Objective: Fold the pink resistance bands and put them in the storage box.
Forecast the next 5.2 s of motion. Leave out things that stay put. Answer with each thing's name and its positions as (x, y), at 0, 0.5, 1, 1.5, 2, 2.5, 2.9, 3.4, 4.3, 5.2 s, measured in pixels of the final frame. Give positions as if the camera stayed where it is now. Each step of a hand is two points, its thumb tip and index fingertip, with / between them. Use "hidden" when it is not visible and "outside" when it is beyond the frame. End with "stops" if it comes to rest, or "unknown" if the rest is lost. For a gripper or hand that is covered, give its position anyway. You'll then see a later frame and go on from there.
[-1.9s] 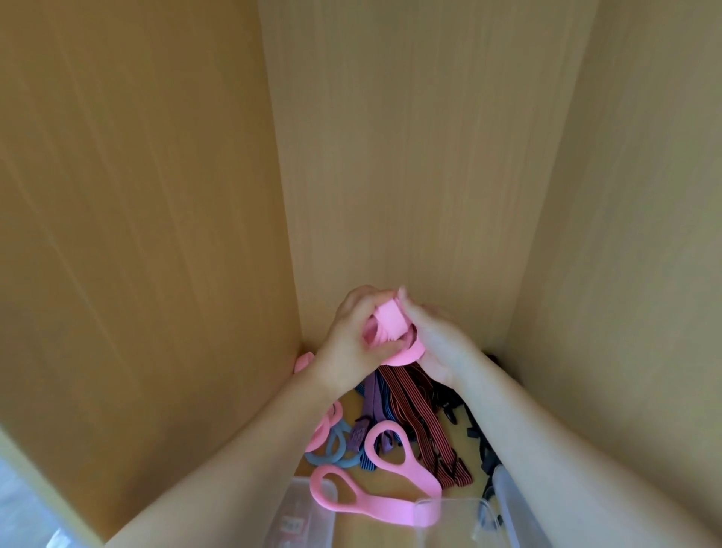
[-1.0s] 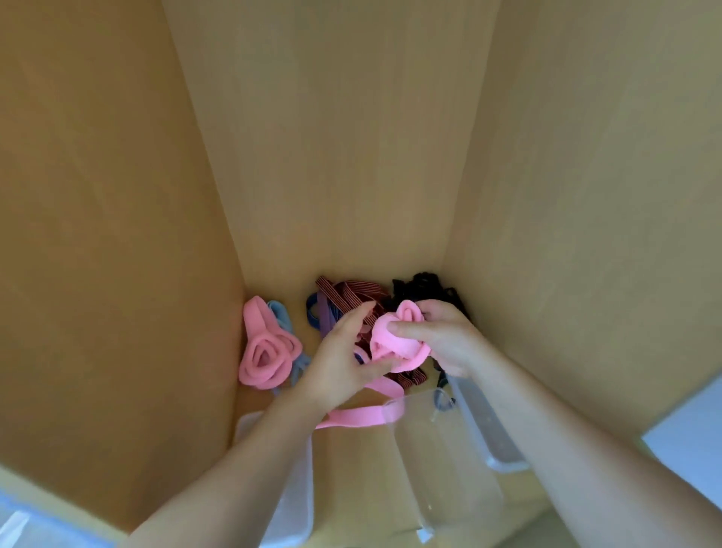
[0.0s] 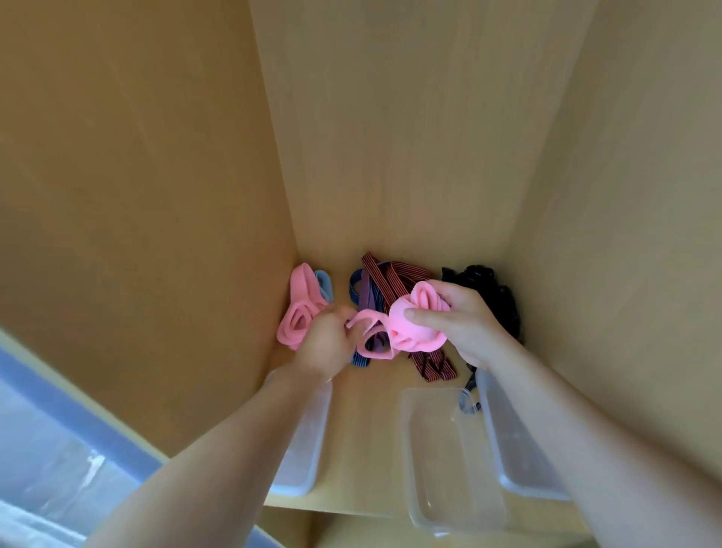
rolled pink resistance bands: (417, 319) (392, 279) (396, 304) (419, 352) (441, 404) (380, 439) (379, 440) (381, 441) (390, 438) (390, 438)
pink resistance bands with ring handles: (370, 334) (318, 281) (311, 320) stops
clear plastic storage box: (451, 460) (451, 460) (451, 460) (451, 460) (424, 467) (397, 447) (395, 445) (396, 445) (398, 439) (398, 439)
clear plastic lid: (299, 435) (299, 435) (299, 435) (299, 435) (299, 435) (299, 435) (299, 435) (299, 435) (272, 444) (299, 425)
left hand: (362, 317)/(354, 332) (301, 276)/(303, 277) (309, 350)/(313, 343) (365, 383)/(365, 381) (385, 416)/(381, 434) (351, 397)/(346, 417) (356, 395)/(349, 414) (356, 400)/(352, 420) (295, 489)/(301, 474) (321, 470)/(318, 468)
right hand: (408, 315)/(410, 303) (381, 279)/(383, 265) (386, 304)/(388, 293) (406, 349)/(409, 337) (430, 401)/(434, 386) (370, 422)/(373, 417) (379, 424)/(371, 393) (380, 427)/(373, 382) (315, 391)/(319, 391) (327, 347)/(320, 354)

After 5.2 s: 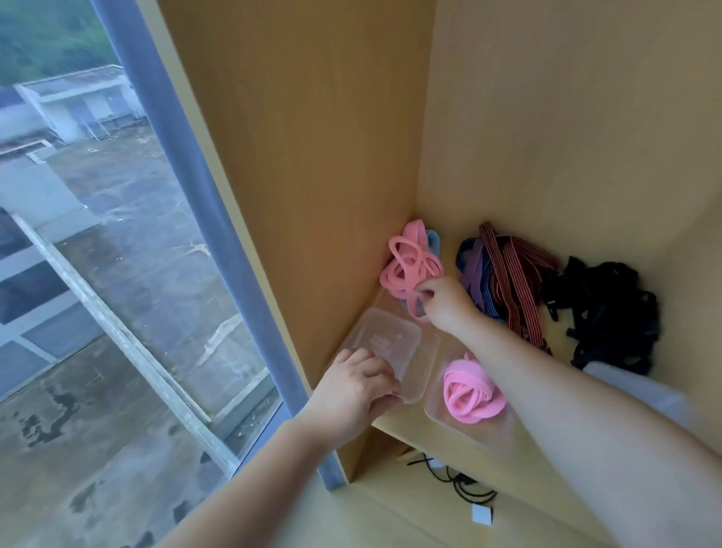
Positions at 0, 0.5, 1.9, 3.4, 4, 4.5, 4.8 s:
clear plastic storage box: (475, 403) (475, 403) (475, 403) (473, 401) (465, 395) (426, 373) (431, 374)
clear plastic lid: (397, 348) (473, 372) (488, 386) (475, 390) (467, 383) (426, 365) (433, 367)
left hand: (403, 397)/(399, 395) (475, 436)/(471, 405) (488, 405)/(489, 357) (471, 360)/(480, 329) (463, 354)/(472, 326) (417, 338)/(427, 313) (422, 338)/(436, 311)
right hand: (428, 298)/(419, 304) (504, 323)/(482, 320) (499, 347)/(489, 319) (484, 374)/(499, 347) (478, 373)/(496, 349) (436, 352)/(455, 330) (462, 353)/(480, 322)

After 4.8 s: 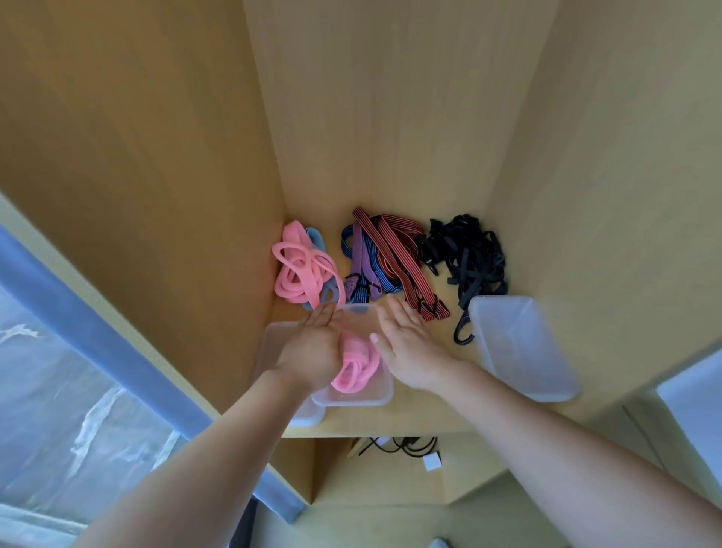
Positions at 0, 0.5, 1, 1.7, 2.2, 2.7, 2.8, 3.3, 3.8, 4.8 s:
pink resistance bands with ring handles: (309, 270) (309, 270) (309, 270) (309, 270) (309, 270) (309, 270) (309, 270) (309, 270) (302, 272) (339, 227)
clear plastic storage box: (355, 362) (355, 352) (356, 336) stops
clear plastic lid: (355, 354) (354, 346) (355, 331) stops
clear plastic storage box: (522, 347) (515, 344) (512, 338) (466, 309) (434, 344) (431, 350) (433, 350) (437, 365) stops
left hand: (337, 331)/(341, 301) (378, 349)/(375, 315) (375, 328)/(373, 298) (374, 329)/(373, 297) (376, 330)/(373, 300) (375, 331)/(374, 300) (376, 330)/(374, 300) (345, 309)/(349, 303) (293, 306)/(307, 297) (303, 277)/(309, 274)
right hand: (376, 330)/(382, 297) (503, 400)/(504, 377) (505, 382)/(514, 391) (468, 368)/(452, 355) (449, 438)/(423, 413) (411, 413)/(411, 408) (397, 405)/(415, 402) (375, 305)/(386, 308) (304, 273)/(301, 276) (332, 196)/(331, 197)

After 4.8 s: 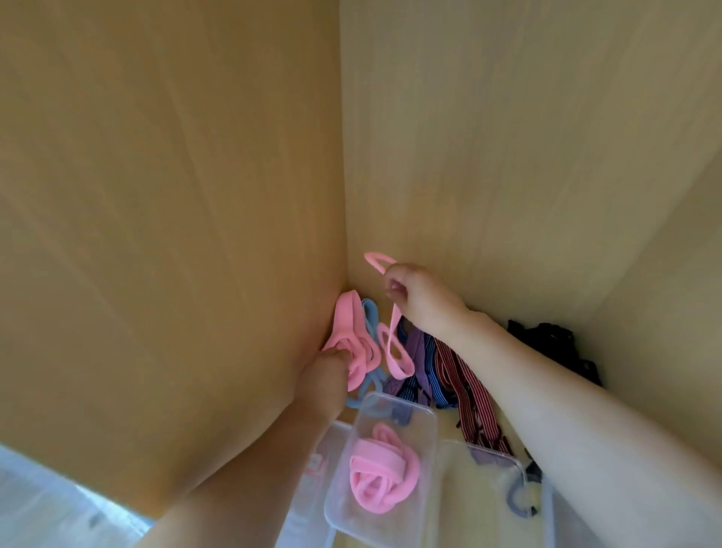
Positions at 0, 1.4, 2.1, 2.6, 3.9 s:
pink resistance bands with ring handles: (394, 328) (398, 249) (455, 158) (458, 199) (494, 245)
left hand: (343, 367)/(351, 363) (387, 193)/(402, 170) (444, 54)/(463, 55) (474, 120)/(485, 111) (442, 209)/(484, 178)
right hand: (394, 289)/(392, 291) (414, 185)/(403, 175) outside (520, 15)/outside (512, 156)/(456, 209)

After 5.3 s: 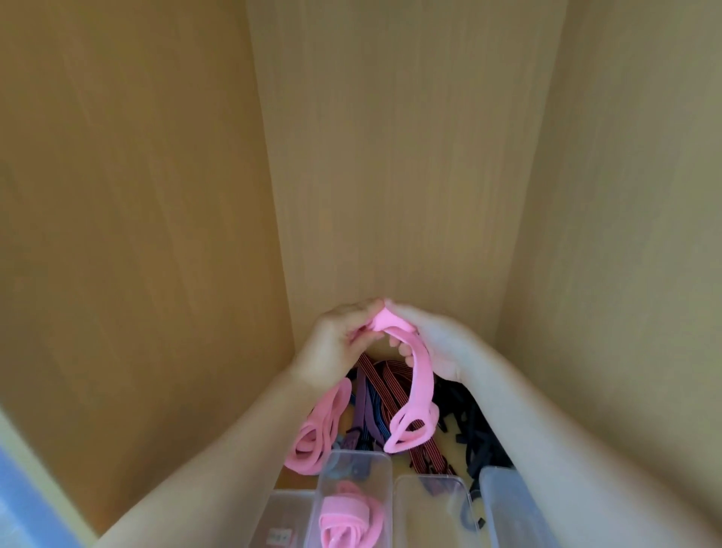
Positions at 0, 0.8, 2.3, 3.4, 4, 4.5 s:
pink resistance bands with ring handles: (411, 356) (396, 362) (393, 352) (402, 361) (391, 357) (387, 351)
left hand: (383, 330)/(390, 297) (381, 327)/(399, 309) (376, 337)/(376, 313) (394, 343)/(385, 307) (383, 337)/(376, 322) (383, 342)/(367, 322)
right hand: (381, 301)/(378, 331) (371, 306)/(370, 345) (372, 327)/(374, 343) (377, 322)/(373, 334) (372, 318)/(368, 333) (375, 342)/(375, 339)

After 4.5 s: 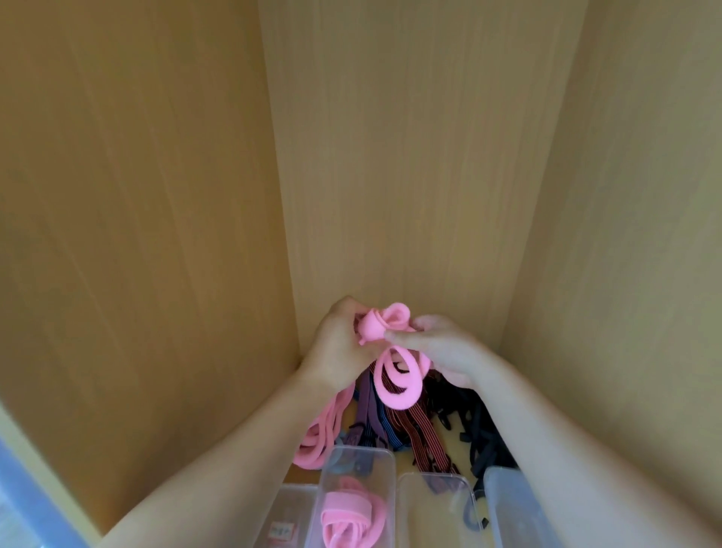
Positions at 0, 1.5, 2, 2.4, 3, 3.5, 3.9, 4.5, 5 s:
pink resistance bands with ring handles: (394, 348) (378, 334) (382, 337) (381, 352) (379, 343) (388, 348) (389, 367) (400, 401) (452, 524)
left hand: (389, 339)/(374, 318) (397, 351)/(376, 323) (390, 340)/(366, 319) (394, 355)/(368, 328) (377, 339)/(368, 323) (386, 354)/(377, 326) (388, 383)/(390, 333) (408, 418)/(389, 346) (453, 531)/(451, 477)
right hand: (382, 339)/(381, 335) (383, 370)/(382, 317) (390, 372)/(389, 335) (404, 367)/(403, 354) (407, 380)/(405, 367) (410, 354)/(402, 337) (401, 365)/(397, 355) (404, 394)/(398, 385) (465, 506)/(437, 478)

